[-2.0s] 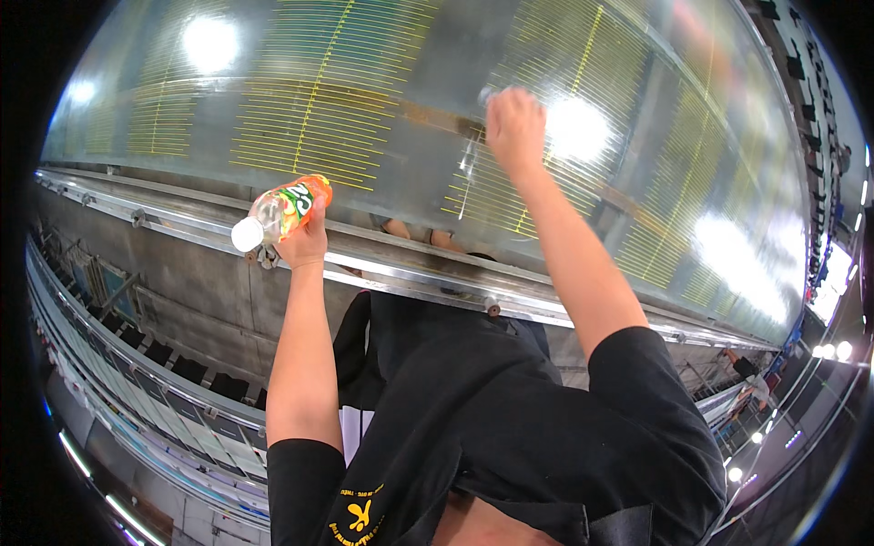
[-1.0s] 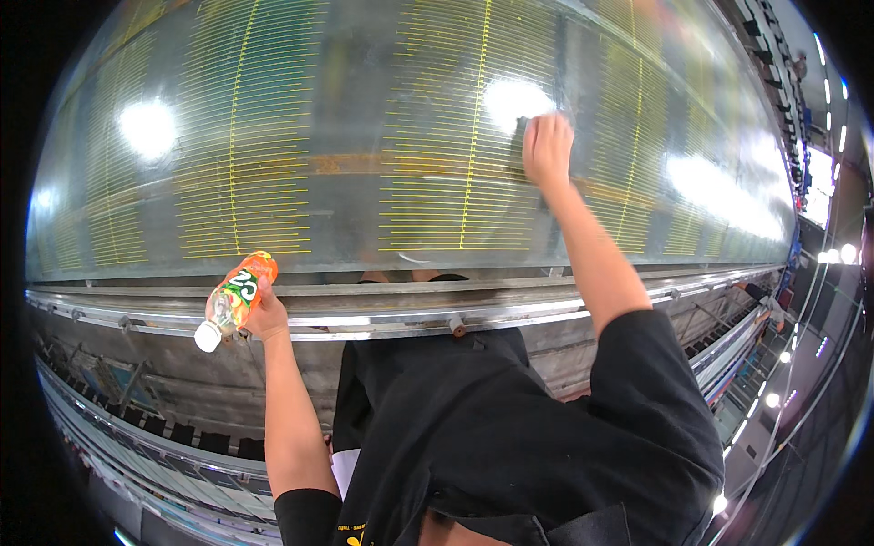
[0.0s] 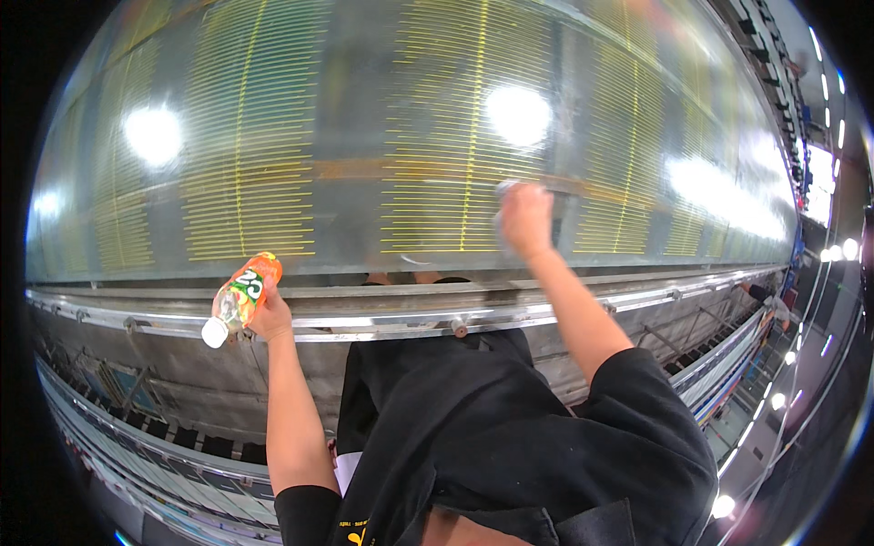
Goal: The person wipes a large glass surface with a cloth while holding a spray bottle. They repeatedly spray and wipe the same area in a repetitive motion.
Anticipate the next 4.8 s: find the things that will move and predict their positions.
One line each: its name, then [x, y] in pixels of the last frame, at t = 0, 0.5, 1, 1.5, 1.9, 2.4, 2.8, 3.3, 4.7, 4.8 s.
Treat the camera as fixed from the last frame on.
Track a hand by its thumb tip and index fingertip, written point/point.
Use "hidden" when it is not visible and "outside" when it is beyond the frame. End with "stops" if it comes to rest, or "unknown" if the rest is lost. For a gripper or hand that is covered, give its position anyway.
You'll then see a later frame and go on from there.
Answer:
orange plastic bottle with white cap: [243, 295] [245, 293] [245, 296] [255, 298] [256, 285] [191, 305] [129, 278] [134, 286] [138, 294] [137, 294]
small gray-white cloth: [507, 202] [523, 217] [478, 210] [383, 54] [555, 118] [523, 231] [272, 221] [233, 205] [318, 90] [336, 60]
left hand: [268, 276]/[247, 271] [268, 274]/[249, 269] [267, 277]/[249, 272] [284, 276]/[251, 274] [281, 269]/[258, 267] [208, 300]/[201, 277] [141, 268]/[128, 263] [146, 270]/[137, 267] stops
right hand: [506, 200]/[509, 191] [521, 210]/[524, 206] [476, 216]/[473, 199] [382, 40]/[392, 34] [531, 98]/[531, 102] [540, 218]/[543, 219] [280, 196]/[288, 191] [228, 199]/[236, 192] [293, 113]/[323, 71] [304, 83]/[336, 50]

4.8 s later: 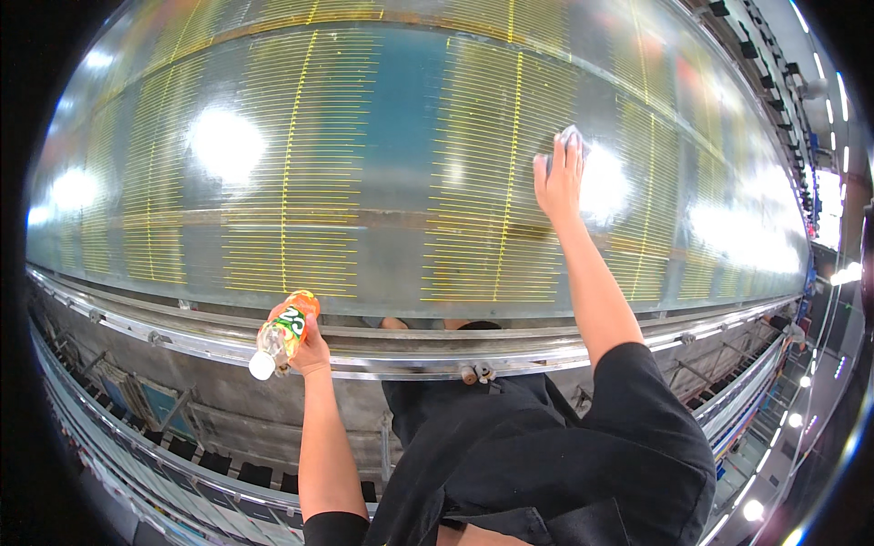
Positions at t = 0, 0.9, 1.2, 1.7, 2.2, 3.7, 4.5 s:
orange plastic bottle with white cap: [285, 330] [285, 328] [288, 327] [286, 325] [284, 320] [265, 326] [276, 319]
small gray-white cloth: [567, 147] [520, 121] [525, 118] [485, 114] [486, 122] [438, 282] [441, 272]
right hand: [535, 157]/[562, 137] [513, 138]/[507, 124] [523, 132]/[513, 118] [463, 119]/[479, 96] [466, 141]/[471, 121] [450, 313]/[432, 299] [457, 296]/[435, 286]

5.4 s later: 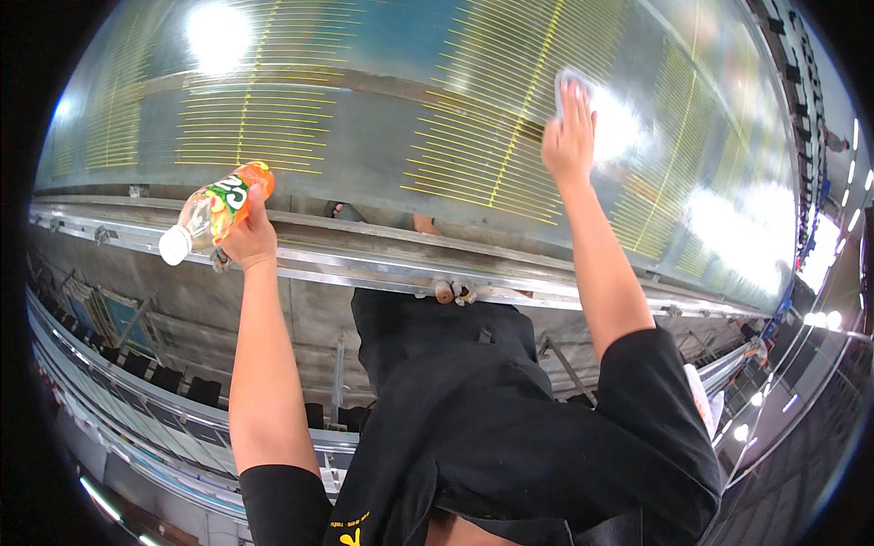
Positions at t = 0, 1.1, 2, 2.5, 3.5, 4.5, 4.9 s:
orange plastic bottle with white cap: [220, 207] [215, 210] [269, 373] [304, 423] [129, 294] [91, 170] [90, 164]
small gray-white cloth: [572, 93] [609, 64] [380, 181] outside [450, 186] [406, 134] [278, 169]
left hand: [255, 184]/[234, 182] [244, 189]/[233, 186] [284, 357]/[280, 351] [311, 415]/[315, 412] [136, 306]/[130, 284] [82, 183]/[106, 179] [81, 172]/[102, 172]
right hand: [554, 115]/[560, 82] [579, 76]/[593, 51] [393, 185]/[371, 184] [543, 8]/outside [476, 180]/[467, 159] [424, 132]/[423, 116] [275, 172]/[303, 153]

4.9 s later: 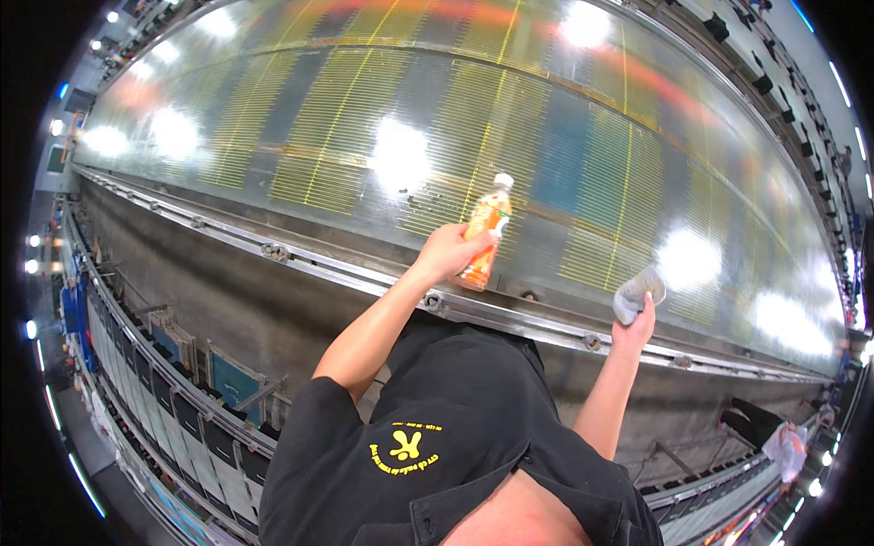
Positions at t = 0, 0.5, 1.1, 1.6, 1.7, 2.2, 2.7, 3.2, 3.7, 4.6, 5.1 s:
orange plastic bottle with white cap: [485, 233] [415, 225] [382, 259] [387, 268] [389, 270] [387, 274] [393, 265] [393, 257] [399, 252] [391, 262] [389, 263]
small gray-white cloth: [638, 295] [651, 302] [586, 259] [587, 260] [628, 238] [647, 174] [647, 169] [655, 170] [648, 185] [627, 249] [621, 251]
left hand: [493, 236]/[482, 246] [439, 241]/[424, 225] [407, 257]/[385, 259] [409, 263]/[388, 264] [413, 265]/[392, 267] [411, 271]/[393, 268] [416, 264]/[398, 265] [418, 256]/[402, 256] [423, 251]/[411, 253] [417, 260]/[404, 264] [413, 261]/[402, 262]
right hand: [649, 296]/[648, 289] [653, 296]/[669, 291] [593, 278]/[588, 263] [589, 275]/[587, 254] [624, 254]/[625, 236] [639, 179]/[636, 183] [639, 175]/[638, 178] [647, 176]/[644, 179] [639, 193]/[641, 186] [628, 261]/[624, 252] [620, 263]/[617, 259]

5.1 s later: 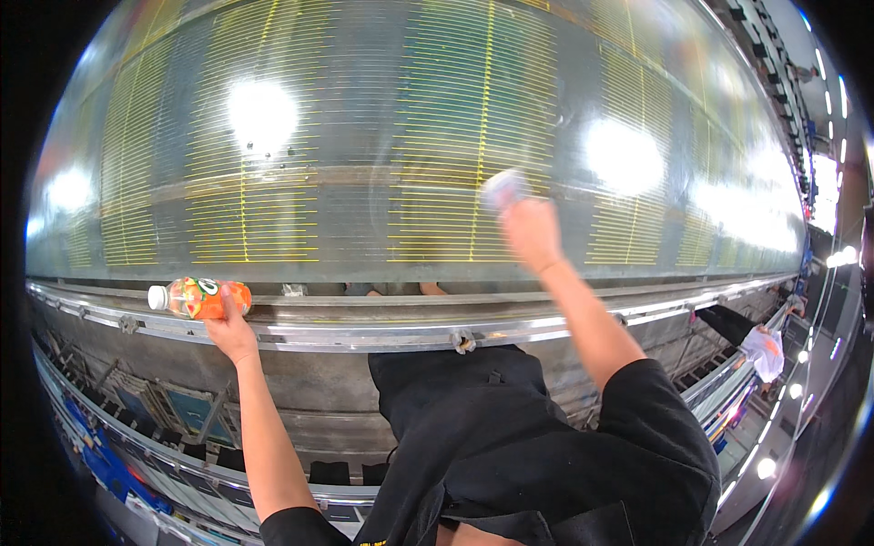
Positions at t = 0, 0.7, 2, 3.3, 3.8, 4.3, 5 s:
orange plastic bottle with white cap: [202, 298] [202, 294] [197, 297] [141, 288] [144, 288] [147, 290] [137, 286]
small gray-white cloth: [504, 191] [522, 184] [377, 197] [351, 66] [368, 39] [359, 27] [218, 124]
left hand: [222, 287]/[220, 285] [222, 282]/[220, 283] [215, 296]/[210, 284] [154, 271]/[144, 268] [154, 270]/[151, 268] [156, 271]/[148, 270] [149, 270]/[150, 270]
right hand: [505, 208]/[501, 202] [518, 206]/[520, 196] [375, 223]/[375, 196] [337, 84]/[353, 60] [352, 51]/[369, 42] [344, 34]/[360, 37] [215, 145]/[219, 129]

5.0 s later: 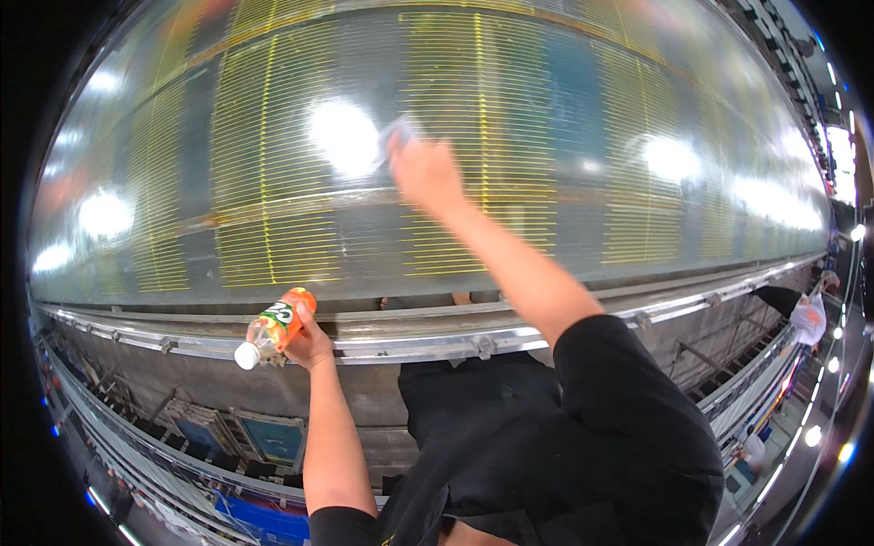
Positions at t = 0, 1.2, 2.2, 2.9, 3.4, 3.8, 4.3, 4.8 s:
small gray-white cloth: [402, 136] [393, 72] [498, 136] [501, 245] [414, 251] [401, 244] [551, 73] [587, 176]
right hand: [400, 159]/[401, 143] [387, 89]/[392, 86] [499, 154]/[495, 133] [506, 257]/[496, 235] [421, 274]/[413, 257] [408, 270]/[403, 245] [537, 79]/[542, 79] [575, 188]/[580, 183]

